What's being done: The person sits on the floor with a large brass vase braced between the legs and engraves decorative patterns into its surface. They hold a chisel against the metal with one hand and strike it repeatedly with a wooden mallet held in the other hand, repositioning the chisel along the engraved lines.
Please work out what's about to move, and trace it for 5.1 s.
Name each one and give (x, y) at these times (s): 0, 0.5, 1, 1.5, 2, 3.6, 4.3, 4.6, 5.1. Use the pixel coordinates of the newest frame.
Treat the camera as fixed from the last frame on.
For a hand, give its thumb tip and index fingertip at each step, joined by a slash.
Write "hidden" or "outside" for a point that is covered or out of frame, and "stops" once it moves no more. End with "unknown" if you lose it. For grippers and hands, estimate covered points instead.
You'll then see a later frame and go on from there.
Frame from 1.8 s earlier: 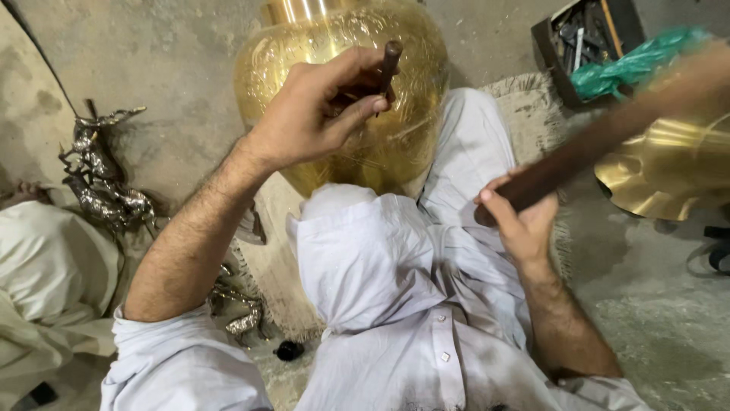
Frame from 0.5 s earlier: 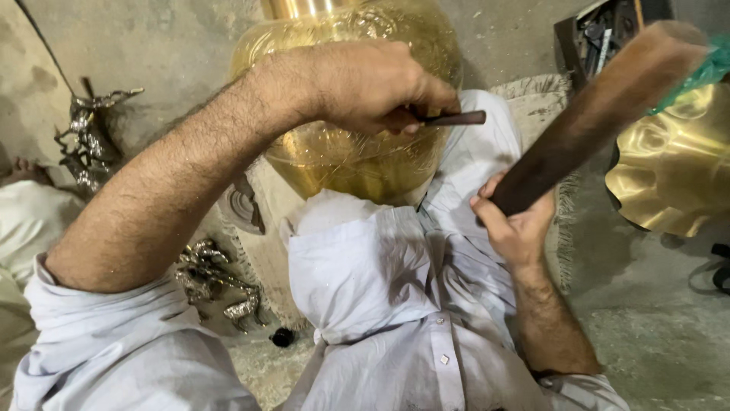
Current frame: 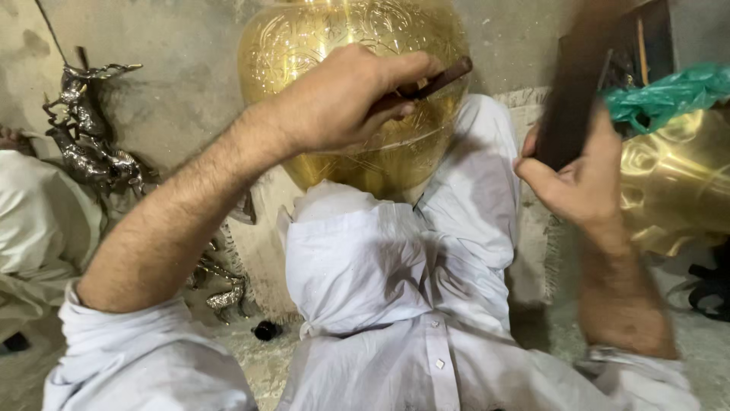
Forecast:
dark metal chisel: (436, 82) (394, 79) (357, 96) (346, 117) (347, 114) (366, 105) (361, 104) (361, 90) (366, 90)
flat wooden mallet: (576, 74) (481, 37) (383, 31) (428, 24) (312, 64) (348, 54) (354, 56) (412, 26) (447, 28)
left hand: (418, 109)/(443, 70) (387, 108)/(386, 73) (373, 115)/(357, 92) (369, 119)/(345, 104) (369, 120)/(355, 106) (366, 119)/(359, 92) (369, 120)/(352, 89) (372, 115)/(362, 72) (374, 117)/(363, 85)
right hand: (522, 154)/(551, 111) (573, 97)/(583, 28) (560, 75)/(532, 1) (558, 34)/outside (501, 35)/outside (497, 54)/outside (485, 63)/(463, 2) (489, 65)/(492, 2) unknown

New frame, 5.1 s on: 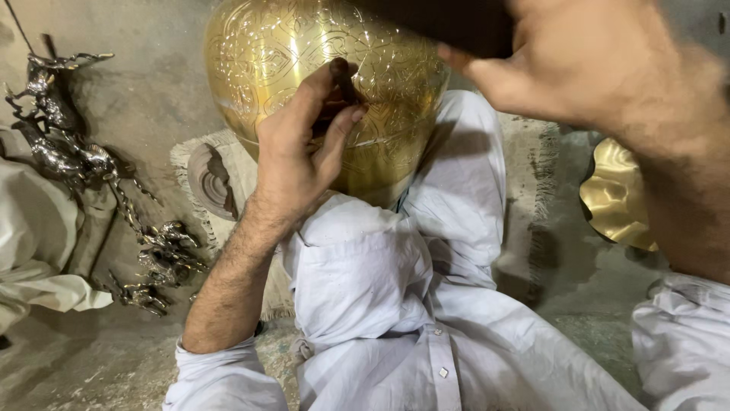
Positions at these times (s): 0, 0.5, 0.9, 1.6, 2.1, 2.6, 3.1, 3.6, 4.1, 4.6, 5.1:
dark metal chisel: (346, 83) (381, 68) (411, 87) (439, 132) (436, 161) (436, 156) (424, 109) (430, 119) (415, 107) (418, 109) (421, 116)
flat wooden mallet: (429, 19) (465, 22) (549, 53) (555, 163) (483, 196) (501, 177) (586, 123) (534, 131) (502, 101) (580, 103) (482, 120)
left hand: (355, 112)/(342, 78) (373, 105)/(379, 66) (393, 117)/(417, 77) (411, 138)/(440, 129) (397, 151)/(441, 152) (398, 156)/(431, 151) (398, 130)/(428, 100) (399, 134)/(425, 112) (392, 129)/(420, 101) (391, 133)/(420, 104) (393, 134)/(426, 104)

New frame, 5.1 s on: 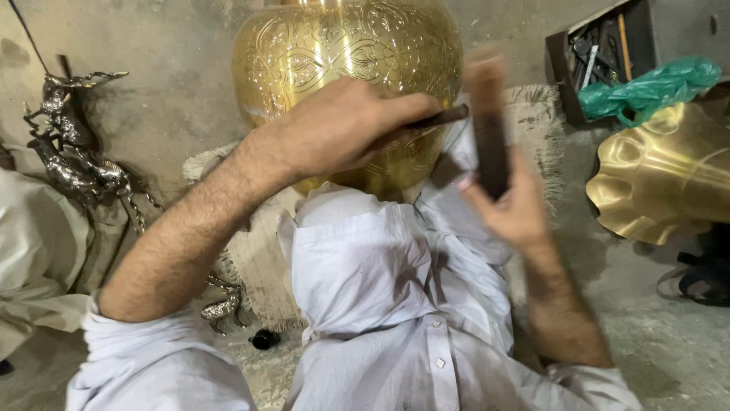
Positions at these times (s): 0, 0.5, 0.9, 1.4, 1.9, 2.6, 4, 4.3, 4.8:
dark metal chisel: (433, 120) (444, 139) (439, 135) (432, 128) (430, 122) (442, 133) (353, 121) (336, 138) (354, 102)
flat wooden mallet: (488, 123) (547, 156) (588, 143) (548, 139) (462, 134) (500, 146) (455, 109) (400, 94) (390, 64)
left hand: (407, 138)/(438, 108) (410, 137)/(450, 130) (407, 134)/(440, 124) (408, 143)/(431, 120) (415, 141)/(436, 114) (414, 138)/(438, 126) (371, 130)/(361, 109) (351, 134)/(350, 120) (354, 124)/(356, 107)
right hand: (458, 182)/(481, 157) (466, 179)/(491, 166) (483, 177)/(513, 155) (483, 180)/(506, 162) (459, 186)/(484, 163) (478, 177)/(505, 160) (470, 157)/(494, 111) (521, 126)/(533, 74) (510, 97)/(511, 47)

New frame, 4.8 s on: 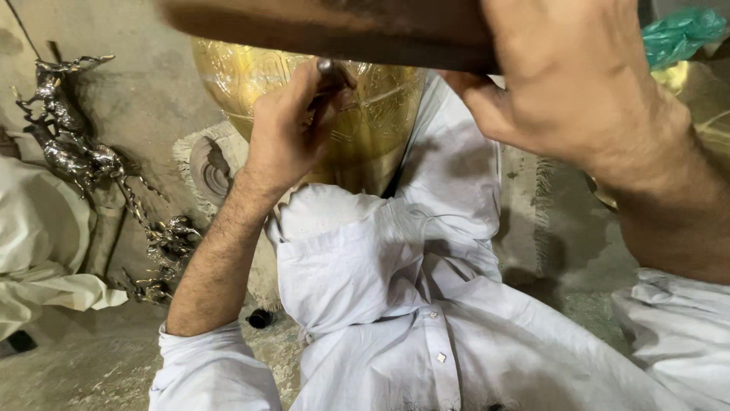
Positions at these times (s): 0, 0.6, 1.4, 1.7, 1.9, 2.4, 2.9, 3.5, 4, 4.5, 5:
dark metal chisel: (330, 75) (354, 78) (406, 82) (419, 99) (418, 89) (418, 106) (412, 88) (344, 95) (329, 112) (364, 82) (408, 89)
flat wooden mallet: (348, 25) (407, 30) (490, 89) (554, 120) (453, 110) (475, 119) (495, 98) (441, 65) (347, 148) (453, 45) (511, 96)
left hand: (332, 99)/(331, 80) (353, 95)/(358, 56) (376, 91)/(400, 71) (374, 88)/(414, 83) (371, 81)/(416, 77) (389, 106)/(415, 95) (377, 92)/(403, 77) (349, 105)/(353, 81) (338, 144)/(342, 121) (350, 109)/(361, 69) (371, 99)/(406, 78)
right hand: (480, 57)/outside (464, 72)/(478, 5) (458, 127)/(486, 105) (445, 145)/(473, 122) (419, 169)/(444, 139) (439, 156)/(467, 134) (464, 142)/(493, 120) (515, 102)/(528, 57) (520, 98)/(499, 64) (478, 99)/(504, 33) (461, 137)/(492, 114)

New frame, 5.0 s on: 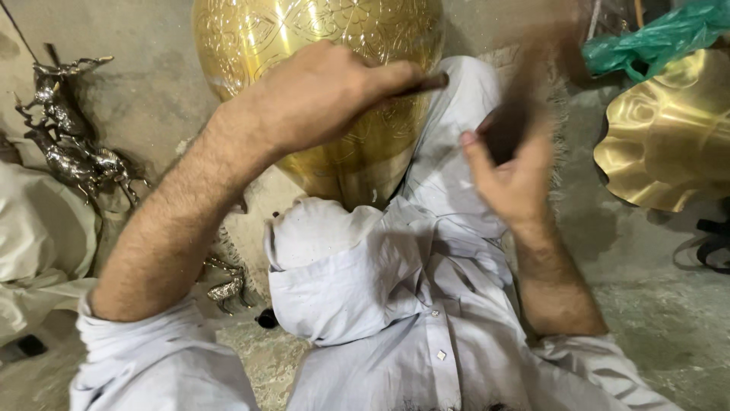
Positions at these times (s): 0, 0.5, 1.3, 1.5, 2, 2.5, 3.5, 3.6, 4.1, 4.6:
dark metal chisel: (417, 86) (425, 108) (424, 122) (425, 119) (431, 98) (424, 81) (400, 60) (388, 57) (349, 69) hidden
flat wooden mallet: (522, 89) (491, 114) (484, 136) (477, 126) (434, 123) (468, 102) (520, 65) (504, 61) (470, 30) hidden
left hand: (380, 96)/(415, 74) (395, 96)/(422, 90) (389, 102)/(408, 105) (383, 99)/(428, 100) (392, 89)/(431, 81) (393, 96)/(423, 71) (382, 89)/(395, 51) (378, 88)/(387, 50) (356, 94)/(348, 75) (367, 131)/(347, 115)
right hand: (470, 133)/(502, 108) (447, 156)/(483, 131) (435, 170)/(465, 155) (430, 170)/(456, 153) (411, 176)/(431, 147) (433, 162)/(451, 136) (512, 112)/(566, 49) (518, 105)/(574, 38) (554, 59)/outside unknown

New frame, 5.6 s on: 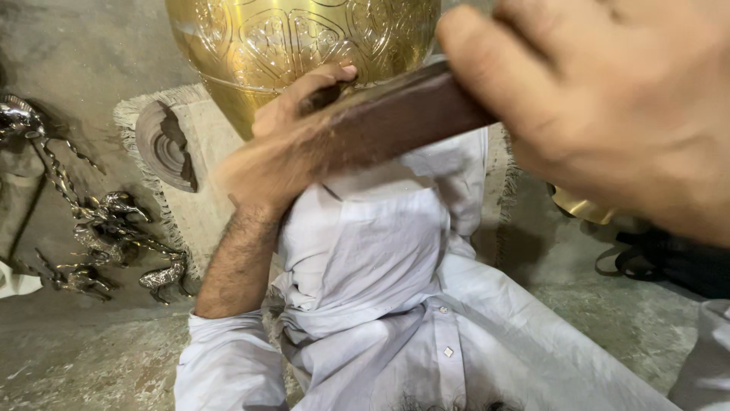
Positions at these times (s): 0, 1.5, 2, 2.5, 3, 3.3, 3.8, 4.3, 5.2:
dark metal chisel: (323, 97) (413, 75) (361, 73) (317, 85) (318, 94) (319, 99) (369, 16) (397, 46) (336, 58)
flat wooden mallet: (359, 131) (541, 96) (454, 77) (420, 27) (388, 75) (446, 76) (512, 138) (441, 92) (477, 32)
left hand: (346, 97)/(332, 71) (375, 81)/(407, 58) (353, 91)/(371, 52) (334, 96)/(317, 74) (308, 118)/(315, 105) (331, 96)/(342, 68) (375, 49)/(400, 0) (371, 73)/(392, 34) (348, 80)/(346, 32)
right hand: (496, 98)/(451, 15) (458, 153)/(532, 106) (500, 126)/(534, 76) (517, 70)/(475, 32) (500, 109)/(451, 77) (505, 117)/(509, 65) (445, 160)/(492, 120) (435, 151)/(469, 94) (537, 77)/outside

